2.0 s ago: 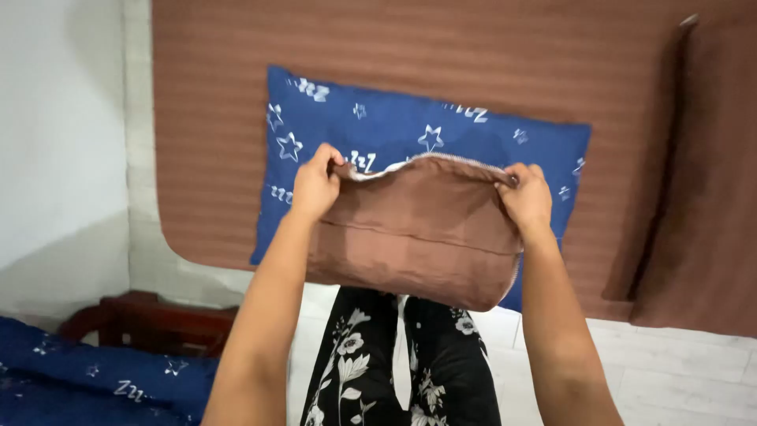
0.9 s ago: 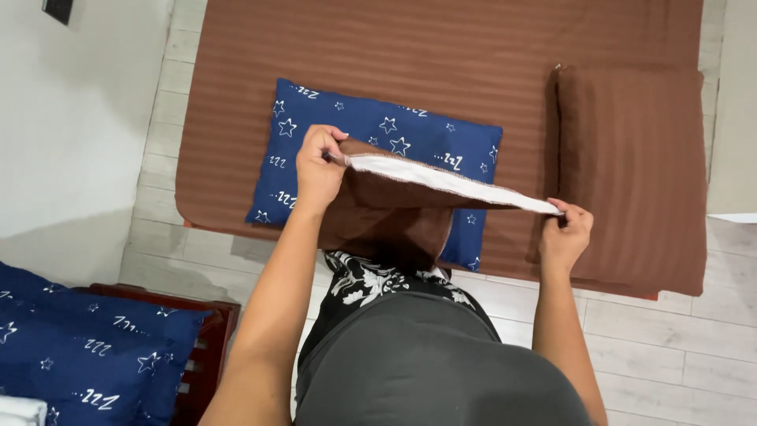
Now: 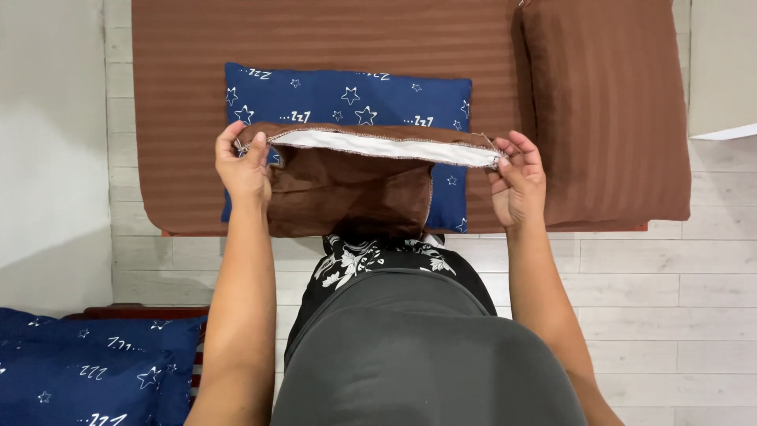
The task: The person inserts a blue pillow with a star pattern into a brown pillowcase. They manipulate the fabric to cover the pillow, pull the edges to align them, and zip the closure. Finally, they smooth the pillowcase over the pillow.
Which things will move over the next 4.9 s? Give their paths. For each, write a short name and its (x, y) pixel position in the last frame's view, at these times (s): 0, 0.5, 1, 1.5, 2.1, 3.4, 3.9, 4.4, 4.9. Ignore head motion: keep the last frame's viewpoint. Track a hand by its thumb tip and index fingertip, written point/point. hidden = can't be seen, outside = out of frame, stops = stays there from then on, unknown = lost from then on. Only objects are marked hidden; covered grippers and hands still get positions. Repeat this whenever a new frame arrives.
brown zippered pillowcase: (357, 175) (349, 178) (325, 182) (327, 174) (330, 173) (371, 178) (373, 184) (373, 187) (366, 199)
left hand: (262, 135)/(243, 126) (239, 140)/(239, 139) (413, 156)/(406, 145) (422, 147)/(416, 143) (434, 157)/(427, 157) (352, 179)/(345, 179) (284, 164)/(276, 164) (342, 124)/(341, 112) (356, 135)/(359, 118)
right hand: (499, 161)/(513, 135) (496, 162)/(509, 142) (439, 164)/(452, 133) (445, 150)/(446, 135) (450, 145)/(446, 147) (513, 122)/(502, 125) (533, 140)/(525, 137) (426, 160)/(445, 137) (379, 164)/(377, 149)

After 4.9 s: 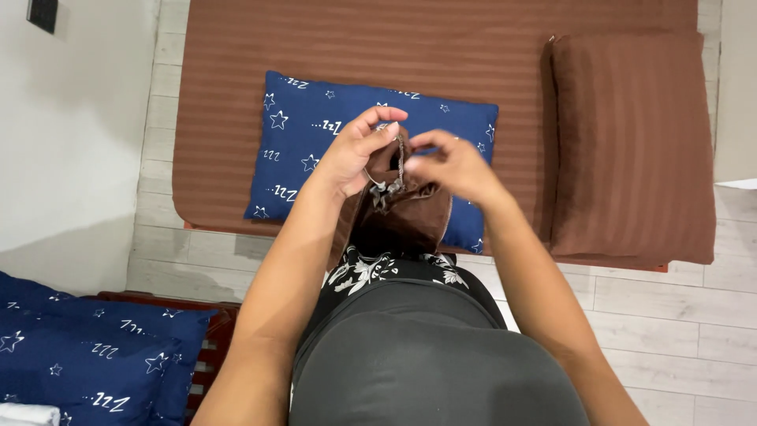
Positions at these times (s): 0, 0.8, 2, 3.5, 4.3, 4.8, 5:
brown zippered pillowcase: (396, 195) (408, 193) (427, 174) (417, 167) (423, 166) (424, 170) (413, 170)
left hand: (397, 132)/(401, 117) (412, 157)/(408, 149) (436, 148)/(433, 118) (407, 145)/(406, 126) (430, 164)/(423, 131) (418, 164)/(418, 136) (392, 155)/(391, 134)
right hand: (412, 163)/(412, 149) (448, 134)/(443, 129) (463, 132)/(458, 112) (440, 166)/(444, 143) (440, 151)/(437, 128) (443, 149)/(444, 128) (422, 164)/(425, 139)

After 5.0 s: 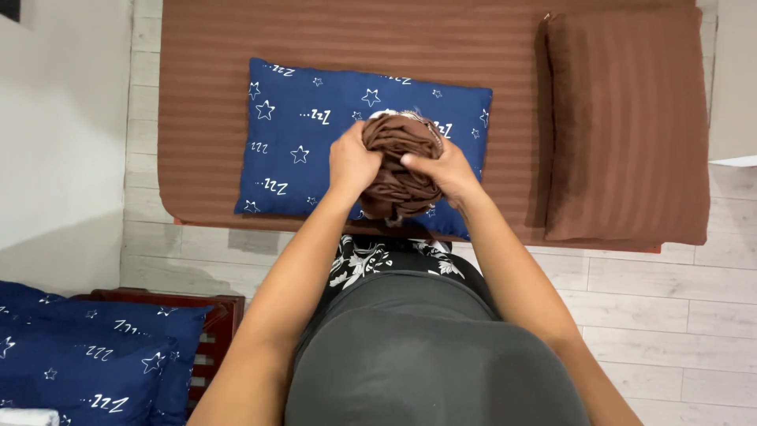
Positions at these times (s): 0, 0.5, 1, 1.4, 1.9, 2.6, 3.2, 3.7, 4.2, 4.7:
brown zippered pillowcase: (400, 166) (406, 172) (400, 178) (403, 181) (413, 186) (397, 162) (447, 162) (397, 192) (405, 165) (408, 171)
left hand: (377, 152)/(374, 130) (400, 164)/(398, 138) (394, 167)/(392, 141) (389, 160)/(397, 137) (408, 174)/(415, 155) (443, 223)/(437, 199) (371, 217)/(370, 191) (411, 174)/(411, 178) (361, 136)/(383, 125) (391, 148)/(402, 138)
right hand: (407, 159)/(409, 133) (424, 156)/(419, 136) (417, 170)/(413, 153) (416, 172)/(405, 164) (428, 174)/(409, 164) (413, 145)/(408, 127) (512, 133)/(489, 106) (416, 184)/(410, 157) (442, 171)/(440, 157) (436, 159)/(430, 154)

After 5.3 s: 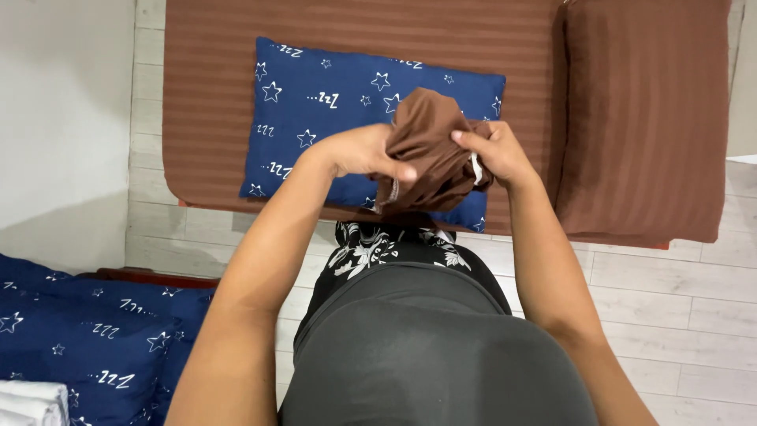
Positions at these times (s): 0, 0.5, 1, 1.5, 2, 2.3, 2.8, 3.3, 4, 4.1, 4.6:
brown zippered pillowcase: (431, 154) (425, 163) (421, 165) (415, 177) (416, 170) (416, 171) (408, 169) (411, 159) (404, 173) (405, 173) (399, 171)
left hand: (413, 178)/(421, 155) (430, 180)/(428, 166) (414, 173)/(428, 163) (414, 161)/(427, 153) (412, 207)/(390, 174) (415, 172)/(427, 146) (409, 150)/(413, 129) (418, 182)/(417, 153) (399, 166)/(411, 140) (400, 162)/(412, 142) (405, 163)/(411, 142)
right hand: (455, 138)/(470, 152) (441, 136)/(436, 137) (437, 134)/(436, 125) (432, 178)/(428, 168) (426, 170)/(436, 170) (431, 164)/(434, 160) (425, 173)/(418, 160) (429, 150)/(428, 140) (435, 171)/(427, 151) (428, 183)/(424, 173) (418, 191)/(410, 171)

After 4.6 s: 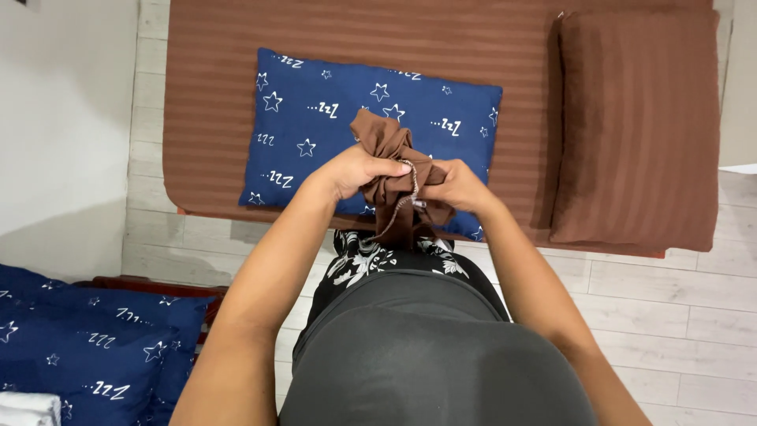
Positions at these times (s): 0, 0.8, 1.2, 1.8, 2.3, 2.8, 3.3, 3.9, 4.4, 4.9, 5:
brown zippered pillowcase: (399, 175) (408, 174) (417, 170) (409, 162) (416, 164) (411, 171) (408, 180) (411, 188) (414, 190) stops
left hand: (404, 167)/(410, 146) (411, 160)/(418, 150) (414, 173)/(408, 137) (408, 140)/(406, 121) (407, 189)/(417, 162) (415, 200)/(409, 201) (408, 174)/(415, 162) (410, 180)/(421, 178) (408, 212)/(419, 187) (414, 209)/(416, 197) (410, 204)/(416, 188)
right hand: (417, 195)/(409, 175) (430, 164)/(425, 150) (449, 149)/(438, 132) (439, 164)/(431, 137) (437, 152)/(433, 142) (436, 141)/(438, 129) (429, 176)/(423, 160) (425, 177)/(418, 166) (433, 189)/(421, 167) stops

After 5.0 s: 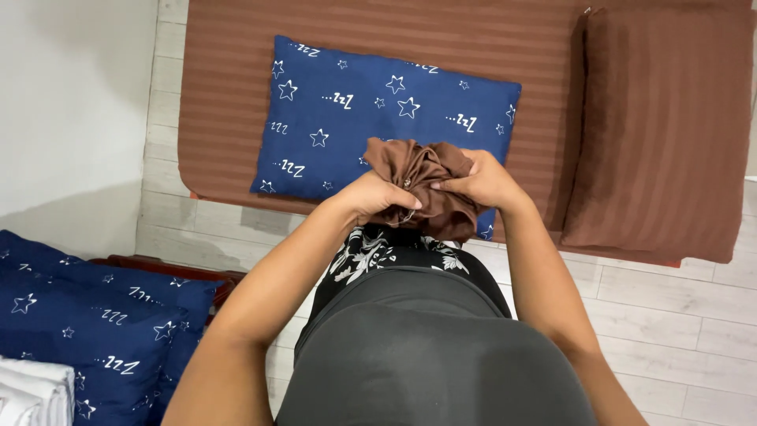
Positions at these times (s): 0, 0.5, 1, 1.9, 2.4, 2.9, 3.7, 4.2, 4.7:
brown zippered pillowcase: (426, 187) (428, 185) (420, 187) (417, 163) (404, 164) (405, 171) (412, 183) (417, 169) (418, 166)
left hand: (418, 204)/(424, 188) (421, 194)/(429, 176) (411, 202)/(420, 175) (413, 173)/(398, 148) (385, 147)/(365, 138) (392, 145)/(371, 140) (407, 152)/(390, 135) (406, 178)/(400, 144) (401, 166)/(398, 138)
right hand: (437, 188)/(431, 166) (444, 181)/(436, 165) (440, 182)/(430, 164) (448, 165)/(432, 142) (445, 174)/(433, 156) (432, 180)/(427, 181) (426, 218)/(403, 178) (436, 172)/(426, 153) (435, 194)/(422, 162)

